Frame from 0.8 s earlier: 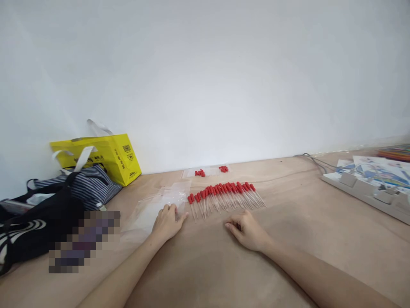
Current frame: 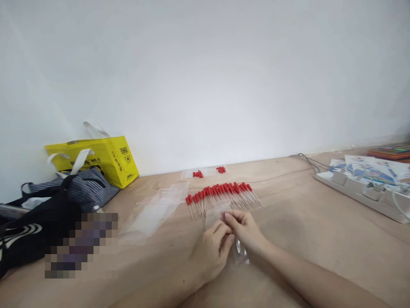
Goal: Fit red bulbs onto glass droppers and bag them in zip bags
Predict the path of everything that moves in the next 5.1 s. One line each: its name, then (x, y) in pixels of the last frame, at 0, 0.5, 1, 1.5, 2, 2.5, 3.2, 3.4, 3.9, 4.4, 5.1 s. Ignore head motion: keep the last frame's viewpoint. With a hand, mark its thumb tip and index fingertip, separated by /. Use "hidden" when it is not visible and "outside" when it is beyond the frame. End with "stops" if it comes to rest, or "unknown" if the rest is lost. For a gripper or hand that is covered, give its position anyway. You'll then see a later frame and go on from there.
glass dropper with red bulb: (190, 208) (190, 208) (190, 208) (190, 208) (190, 208) (190, 209) (190, 221) (196, 225) (197, 225) (212, 234) (220, 237)
clear zip bag: (227, 231) (228, 231) (226, 233) (226, 229) (226, 233) (227, 235) (227, 235) (228, 236) (227, 236) (227, 235) (220, 238)
left hand: (231, 237)/(233, 244) (210, 223)/(207, 222) (214, 240)/(217, 240) (215, 250)/(226, 235) (206, 234)/(211, 236) (189, 209)/(187, 202) (194, 219)/(186, 207) (199, 222)/(188, 209) (198, 221)/(187, 211) (204, 240)/(208, 234) (203, 241)/(200, 239)
right hand: (223, 214)/(219, 219) (223, 253)/(224, 242) (225, 260)/(219, 219) (227, 264)/(219, 217) (223, 259)/(218, 216) (224, 265)/(217, 219) (224, 265)/(217, 218) (224, 264)/(216, 219) (222, 264)/(216, 220) (217, 261)/(211, 221) (225, 258)/(217, 217)

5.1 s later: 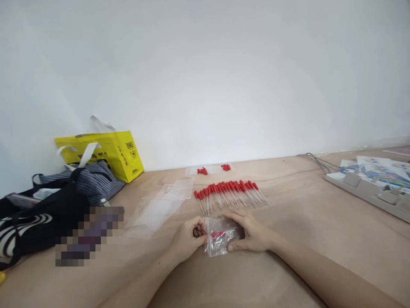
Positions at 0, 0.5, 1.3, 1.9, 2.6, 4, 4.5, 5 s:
glass dropper with red bulb: (199, 203) (199, 203) (175, 219) (202, 231) (226, 228) stops
glass dropper with red bulb: (201, 204) (201, 204) (201, 204) (201, 204) (201, 204) (189, 223) (210, 234) (227, 231)
left hand: (209, 237)/(205, 235) (191, 197)/(199, 193) (162, 214)/(167, 215) (190, 233)/(192, 236) (202, 215)/(200, 214) (184, 216)/(182, 211) (202, 235)/(202, 236) (211, 232)/(211, 236)

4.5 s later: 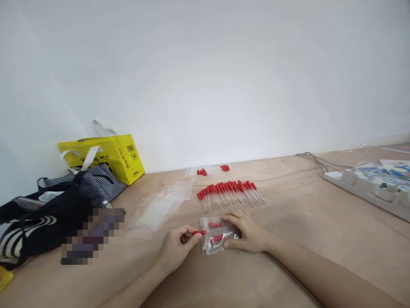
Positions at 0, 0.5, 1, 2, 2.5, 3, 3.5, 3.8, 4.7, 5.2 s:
glass dropper with red bulb: (208, 233) (224, 230) (224, 230) (223, 231) (223, 231) (223, 231) (223, 231) (223, 231) (222, 229) (221, 227)
glass dropper with red bulb: (202, 203) (202, 203) (202, 203) (204, 200) (185, 220) (192, 225) (192, 226) (194, 226) (220, 233) (221, 231)
left hand: (201, 234)/(201, 236) (209, 232)/(209, 235) (207, 233)/(206, 238) (211, 184)/(209, 182) (183, 208)/(180, 202) (189, 219)/(184, 214) (189, 220)/(182, 216) (191, 225)/(185, 223) (206, 237)/(205, 237) (198, 214)/(198, 214)
right hand: (225, 250)/(219, 219) (230, 251)/(222, 214) (240, 247)/(232, 219) (234, 248)/(227, 222) (234, 248)/(228, 222) (234, 248)/(227, 223) (235, 248)/(227, 223) (234, 248)/(228, 223) (242, 243)/(233, 218) (237, 246)/(230, 223)

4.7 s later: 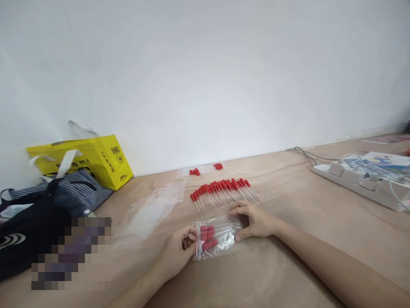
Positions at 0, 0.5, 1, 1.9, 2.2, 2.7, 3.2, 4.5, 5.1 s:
glass dropper with red bulb: (195, 204) (195, 204) (195, 204) (184, 232) (187, 233) (206, 239) (213, 237) hidden hidden
clear zip bag: (218, 236) (215, 236) (215, 235) (215, 236) (215, 235) (216, 235) (216, 235) (214, 242) (192, 247)
left hand: (200, 241)/(199, 242) (191, 218)/(191, 218) (193, 187)/(192, 186) (175, 225)/(171, 226) (176, 227)/(171, 231) (197, 245)/(199, 243) (199, 241)/(200, 243) (192, 242)/(198, 248) (207, 273)/(204, 272)
right hand: (238, 245)/(228, 218) (233, 249)/(225, 224) (233, 247)/(226, 224) (232, 248)/(225, 224) (232, 248)/(225, 224) (232, 247)/(225, 224) (233, 248)/(225, 222) (234, 235)/(224, 237) (230, 237)/(224, 234)

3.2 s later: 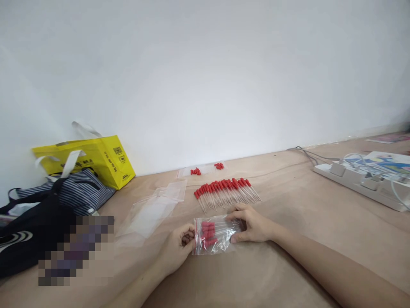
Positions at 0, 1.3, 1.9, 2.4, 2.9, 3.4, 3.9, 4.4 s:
clear zip bag: (217, 234) (215, 241) (193, 245) (200, 242) (201, 232) (196, 231) (194, 227) (195, 224)
left hand: (200, 240)/(200, 242) (193, 241)/(199, 247) (208, 271)/(204, 270) (213, 274)/(220, 236) (206, 248)/(214, 246) (186, 253)/(190, 261) (192, 244)/(198, 241) (186, 245)/(194, 241)
right hand: (234, 247)/(225, 222) (234, 234)/(225, 236) (230, 236)/(225, 233) (230, 230)/(218, 223) (222, 222)/(212, 222) (218, 233)/(215, 238) (217, 224)/(215, 228) (213, 227)/(214, 229)

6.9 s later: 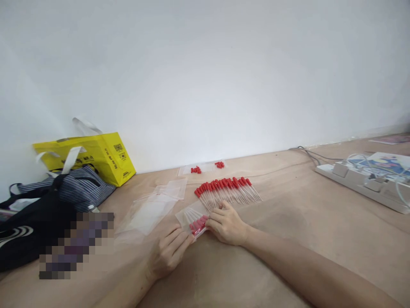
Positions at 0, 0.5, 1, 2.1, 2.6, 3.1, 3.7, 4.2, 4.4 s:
clear zip bag: (194, 220) (198, 226) (256, 174) (270, 189) stops
clear zip bag: hidden hidden (157, 212) (159, 208) (209, 238) (212, 233) (223, 234) (228, 237) (227, 234)
left hand: (191, 240)/(195, 241) (190, 254)/(195, 247) (179, 219)/(180, 219) (158, 207)/(161, 201) (203, 251)/(204, 258) (214, 228)/(199, 227) (217, 233)/(221, 232) (219, 231)/(219, 246) (218, 227)/(216, 243)
right hand: (207, 223)/(209, 227) (215, 222)/(211, 226) (271, 179)/(274, 182) (273, 185)/(271, 185) (244, 214)/(239, 210) (225, 256)/(212, 209) (228, 243)/(222, 209) (224, 269)/(213, 217) (221, 262)/(213, 222)

